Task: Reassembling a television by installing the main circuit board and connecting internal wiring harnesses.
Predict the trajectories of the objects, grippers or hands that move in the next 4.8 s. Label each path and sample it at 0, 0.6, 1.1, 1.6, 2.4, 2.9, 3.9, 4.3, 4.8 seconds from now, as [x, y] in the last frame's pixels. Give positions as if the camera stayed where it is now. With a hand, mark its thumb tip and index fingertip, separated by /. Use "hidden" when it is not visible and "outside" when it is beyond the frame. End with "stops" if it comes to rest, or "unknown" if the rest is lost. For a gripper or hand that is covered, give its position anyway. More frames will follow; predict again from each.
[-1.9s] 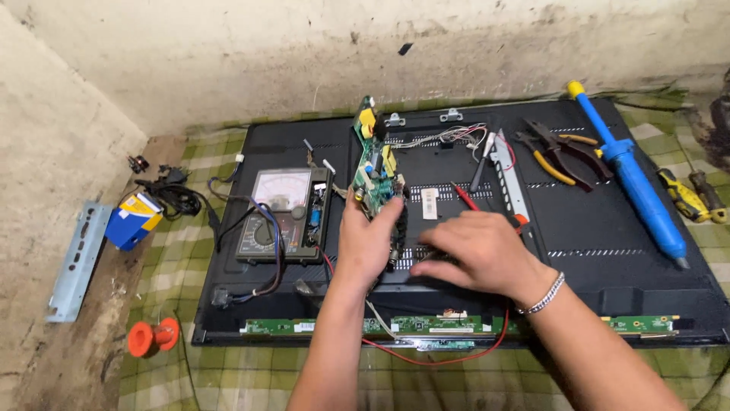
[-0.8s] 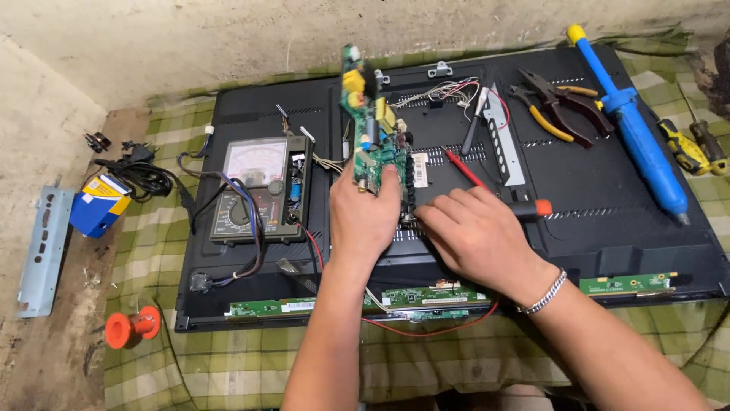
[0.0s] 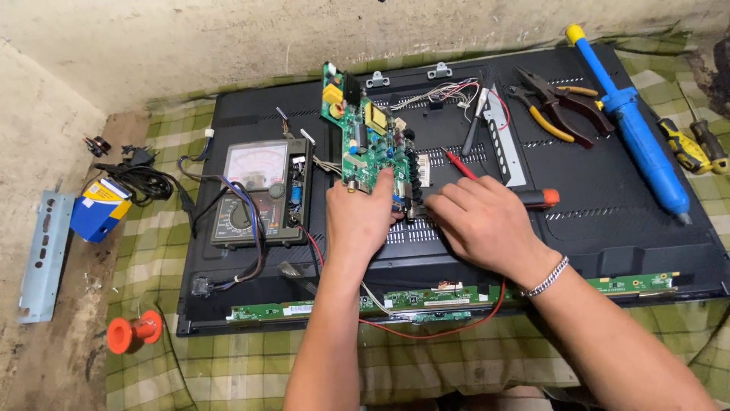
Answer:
green main circuit board: [372, 142] [404, 147] [419, 155] [418, 148] [415, 146] [418, 146] [414, 145] [415, 147] [428, 153]
black screwdriver with orange cap: [529, 199] [614, 203] [606, 198] [598, 198] [602, 196] [594, 183] [586, 174] [592, 182] [627, 185]
left hand: [387, 174]/[395, 205] [423, 166]/[426, 168] [452, 169]/[442, 179] [444, 172]/[437, 174] [434, 171]/[434, 173] [433, 169]/[433, 168] [432, 168]/[433, 169] [431, 169]/[432, 170] [438, 166]/[451, 192]
right hand: [431, 210]/[430, 205] [498, 188]/[493, 184] [496, 202]/[490, 189] [489, 204]/[488, 198] [487, 198]/[487, 192] [484, 197]/[486, 200] [483, 195]/[485, 203] [482, 195]/[485, 203] [509, 179]/[506, 178]

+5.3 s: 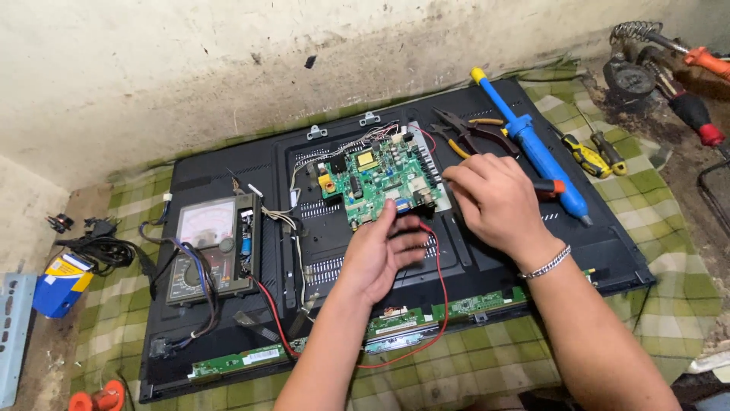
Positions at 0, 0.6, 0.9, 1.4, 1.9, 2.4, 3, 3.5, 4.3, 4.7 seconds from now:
green main circuit board: [380, 180] [378, 180] [376, 180] [375, 175] [373, 175] [372, 177] [373, 177] [375, 220] [367, 181] [366, 180]
black screwdriver with orange cap: [542, 186] [525, 180] [520, 183] [519, 185] [515, 193] [516, 194] [515, 194] [530, 249] [502, 182] [506, 178]
left hand: [386, 200]/[411, 220] [429, 228]/[416, 196] [426, 224]/[414, 201] [420, 221]/[412, 202] [418, 221]/[410, 202] [419, 222]/[411, 203] [420, 225]/[412, 208] [419, 275]/[414, 248] [414, 225]/[406, 207] [415, 226]/[408, 207]
right hand: [453, 179]/[445, 175] [440, 206]/[436, 209] [431, 208]/[430, 206] [426, 206]/[433, 209] [424, 207]/[429, 211] [426, 206]/[431, 210] [424, 215]/[430, 218] [441, 258]/[435, 247] [426, 207]/[425, 212] [423, 210]/[421, 215]

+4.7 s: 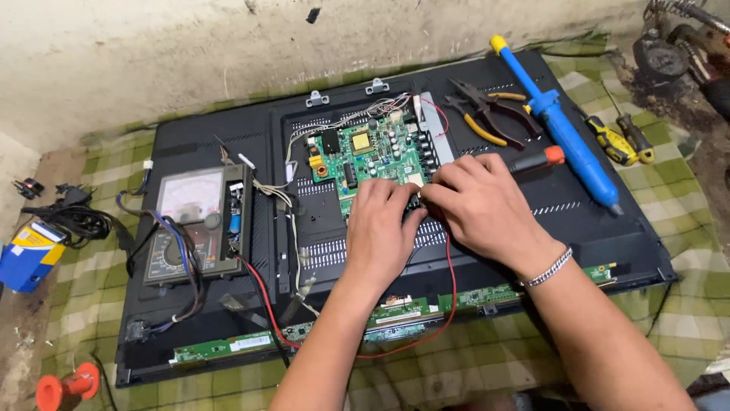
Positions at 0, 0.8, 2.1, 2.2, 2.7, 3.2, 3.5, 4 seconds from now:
black screwdriver with orange cap: [530, 162] [519, 155] [539, 179] [535, 187] [539, 207] [538, 205] [545, 191] [537, 190]

